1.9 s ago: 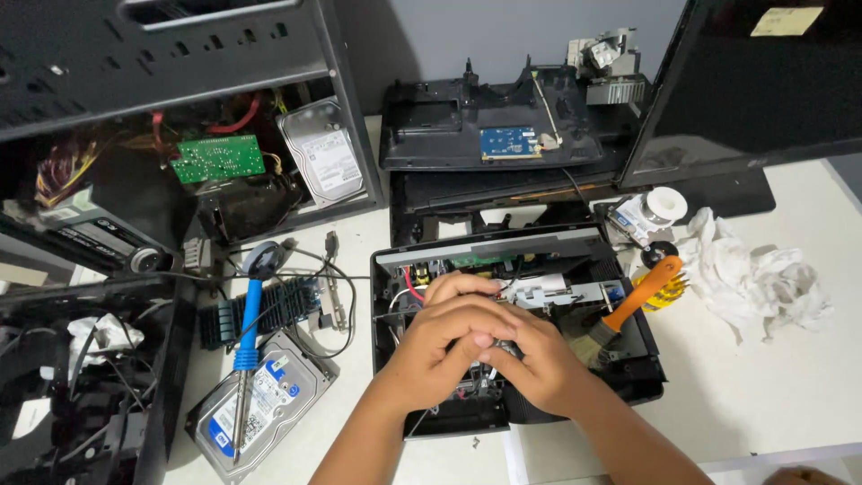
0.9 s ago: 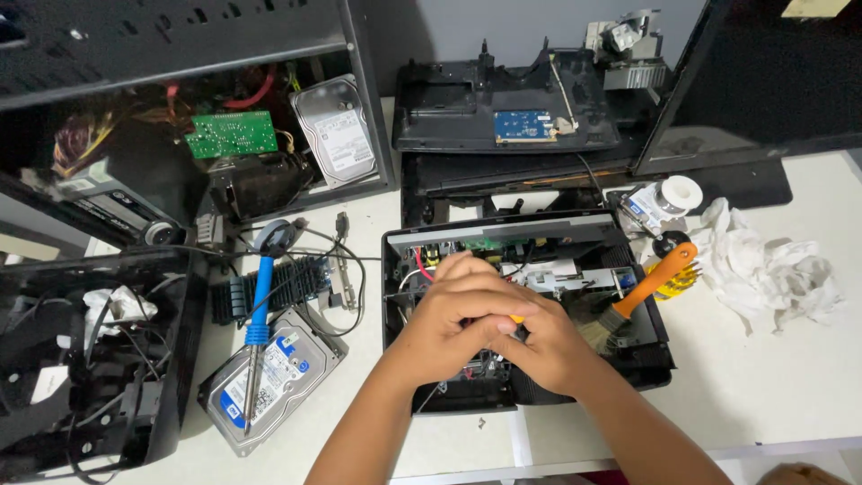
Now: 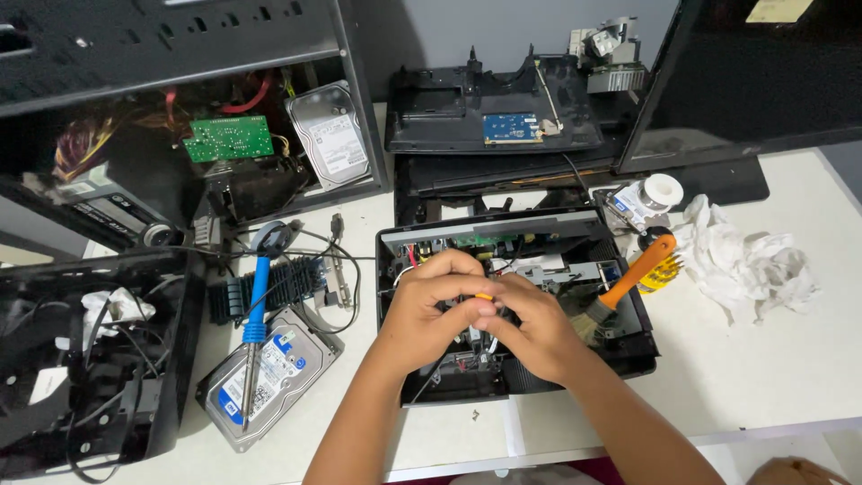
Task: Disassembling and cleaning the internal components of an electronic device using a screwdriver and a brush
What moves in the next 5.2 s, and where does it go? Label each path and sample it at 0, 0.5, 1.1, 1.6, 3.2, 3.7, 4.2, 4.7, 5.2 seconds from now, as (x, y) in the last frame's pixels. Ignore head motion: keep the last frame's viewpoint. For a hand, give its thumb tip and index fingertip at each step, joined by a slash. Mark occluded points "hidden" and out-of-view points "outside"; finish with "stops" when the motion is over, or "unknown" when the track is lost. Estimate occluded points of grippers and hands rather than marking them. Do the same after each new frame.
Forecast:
orange-handled brush: (622, 287) (622, 287) (622, 287) (622, 287) (610, 284) (639, 304) (503, 343) (522, 262) (506, 277)
red cable with white connector: (414, 256) (414, 256) (414, 256) (414, 256) (414, 256) (414, 256) (414, 256) (450, 288) (440, 268)
left hand: (495, 305)/(497, 296) (505, 320)/(503, 305) (501, 302)/(507, 297) (505, 303)/(509, 298) unknown
right hand: (476, 321)/(476, 293) (473, 321)/(480, 313) (480, 316)/(474, 303) (485, 315)/(481, 315) (620, 248)/(663, 207) (692, 303)/(687, 291) (505, 356)/(501, 350) (538, 317)/(529, 289) (532, 308)/(517, 286)

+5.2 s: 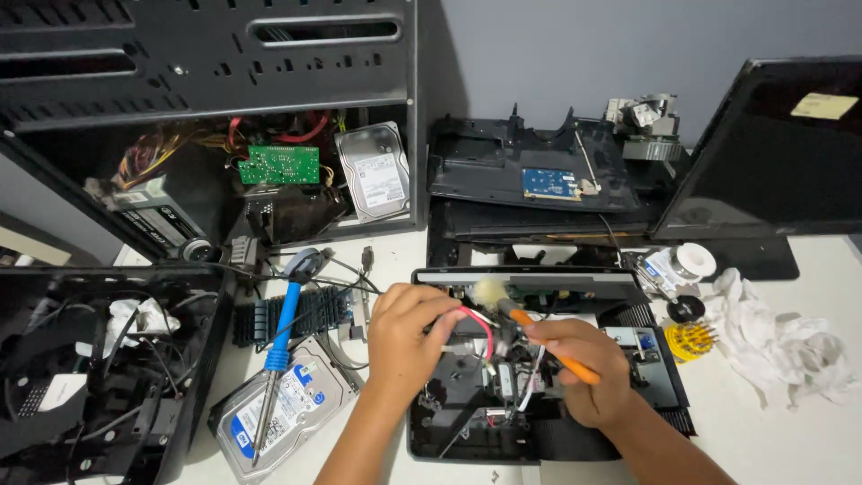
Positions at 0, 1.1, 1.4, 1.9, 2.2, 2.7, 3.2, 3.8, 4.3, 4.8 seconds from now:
orange-handled brush: (536, 333) (546, 331) (546, 329) (547, 332) (558, 324) (610, 374) (607, 379) (612, 375) (613, 370) (610, 367)
red cable with white connector: (474, 318) (405, 295) (410, 298) (414, 302) (476, 318) (496, 334) (489, 343) (492, 337) (458, 333) (485, 346)
left hand: (461, 310)/(460, 306) (408, 285)/(405, 281) (406, 289)/(419, 283) (408, 292)/(420, 285) (452, 333)/(466, 297) (479, 392)/(501, 361) (487, 387)/(484, 384) (501, 402)/(489, 397) (464, 360)/(466, 306) (503, 390)/(502, 336)
right hand: (570, 371)/(555, 346) (578, 369)/(559, 342) (576, 367)/(559, 340) (576, 372)/(561, 345) (580, 362)/(567, 334) (641, 417)/(624, 388) (623, 422)/(612, 394) (640, 428)/(624, 396) (642, 418)/(629, 387) (638, 418)/(626, 386)

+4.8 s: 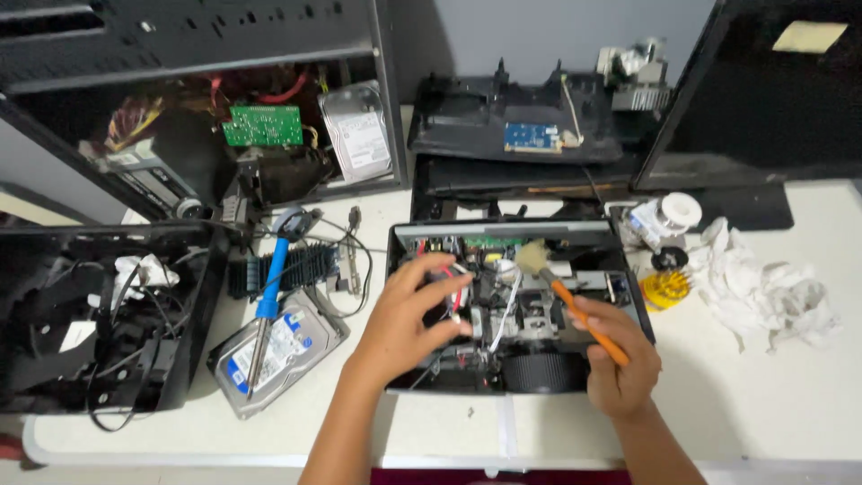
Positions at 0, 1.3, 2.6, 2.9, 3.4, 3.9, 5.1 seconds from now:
orange-handled brush: (572, 303) (579, 299) (533, 261) (537, 263) (563, 267) (635, 280) (589, 284)
red cable with white connector: (454, 286) (435, 287) (422, 300) (412, 293) (465, 272) (480, 289) (411, 257)
left hand: (472, 327)/(471, 276) (447, 292)/(442, 295) (409, 291)/(415, 291) (419, 300)/(411, 291) (464, 272)/(464, 266) (485, 297)/(481, 288) (392, 258)/(394, 263)
right hand: (598, 350)/(590, 322) (612, 339)/(604, 316) (550, 297)/(554, 284) (552, 301)/(551, 286) (579, 300)/(571, 285) (666, 332)/(650, 308) (620, 320)/(610, 298)

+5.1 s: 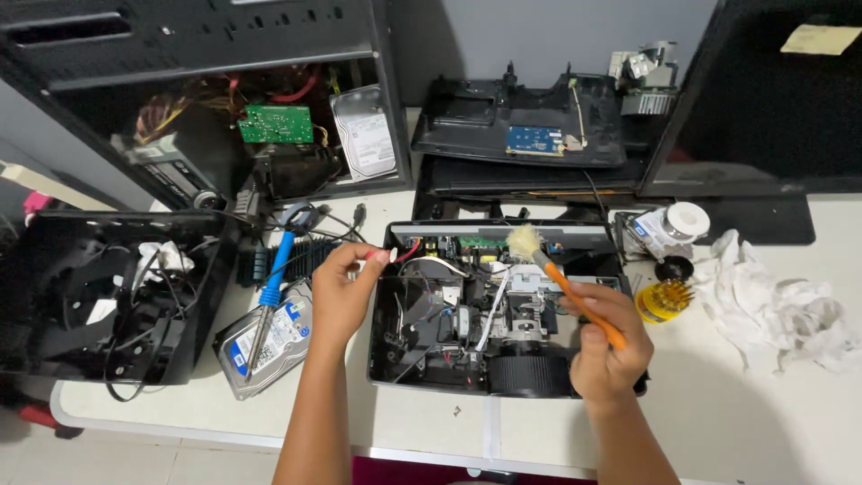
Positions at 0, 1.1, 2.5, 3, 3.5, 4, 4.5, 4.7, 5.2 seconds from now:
orange-handled brush: (567, 288) (615, 272) (617, 324) (623, 326) (621, 328) (620, 326) stops
red cable with white connector: (401, 255) (469, 226) (409, 243) (407, 242) (405, 242) (407, 243) (443, 261) (452, 261) (452, 261)
left hand: (382, 254)/(384, 259) (466, 228)/(474, 230) (451, 270)/(461, 265) (470, 250)/(472, 245) (450, 259)/(468, 247) (462, 242)/(474, 235) (413, 249)/(417, 240) (366, 269)/(382, 259) (406, 298)/(416, 281)
right hand: (594, 326)/(589, 304) (640, 329)/(629, 304) (643, 365)/(641, 348) (653, 363)/(649, 349) (653, 362)/(649, 349) (651, 362)/(647, 350) (648, 360)/(645, 346) (653, 361)/(650, 343) (651, 360)/(653, 340)

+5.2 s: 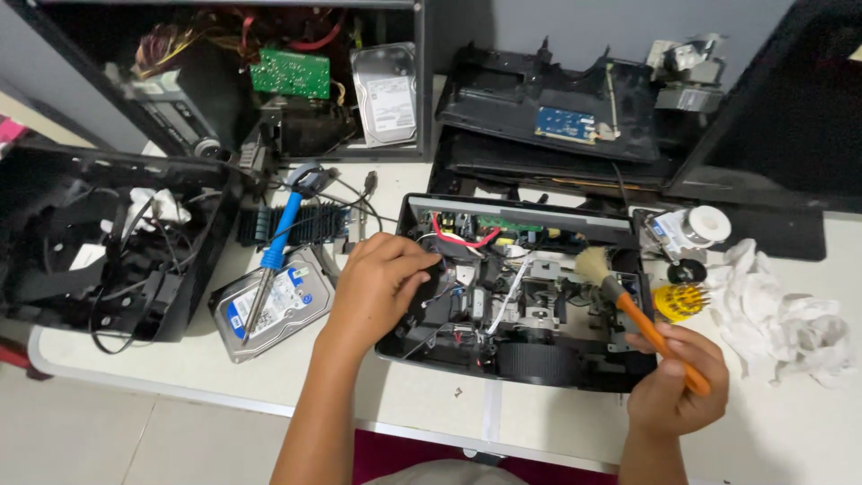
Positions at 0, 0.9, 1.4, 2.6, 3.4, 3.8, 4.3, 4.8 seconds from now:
thin black wire with small white plug: (434, 263) (397, 267) (469, 279) (498, 262) (501, 270) (503, 257) (459, 239) (400, 216)
left hand: (425, 274)/(439, 258) (402, 272)/(411, 267) (469, 283)/(480, 276) (485, 284)/(495, 272) (494, 278)/(497, 278) (487, 266)/(504, 259) (453, 239)/(467, 230) (390, 222)/(399, 210)
right hand: (678, 362)/(678, 342) (678, 356)/(677, 344) (670, 355)/(671, 340) (660, 354)/(655, 343) (660, 355)/(657, 346) (658, 357)/(654, 344) (661, 356)/(656, 343) (662, 352)/(659, 339)

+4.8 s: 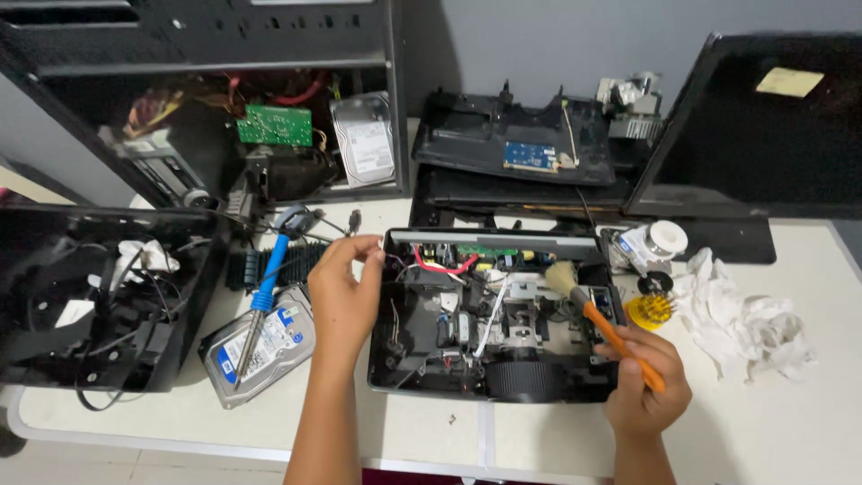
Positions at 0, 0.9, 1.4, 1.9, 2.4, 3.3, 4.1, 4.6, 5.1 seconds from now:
orange-handled brush: (603, 327) (603, 326) (601, 326) (599, 326) (600, 326) (598, 324) (601, 325) (578, 347) (567, 370)
left hand: (374, 255)/(381, 244) (386, 258)/(394, 247) (403, 247)/(414, 237) (430, 253)/(433, 232) (443, 254)/(430, 230) (435, 258)/(441, 253) (387, 270)/(390, 255) (367, 258)/(382, 239) (367, 261)/(381, 237)
right hand: (635, 357)/(631, 345) (633, 355)/(630, 344) (629, 356)/(629, 344) (624, 356)/(621, 348) (623, 358)/(621, 348) (624, 356)/(624, 343) (627, 355)/(623, 347) (607, 370)/(607, 343) (626, 409)/(612, 370)

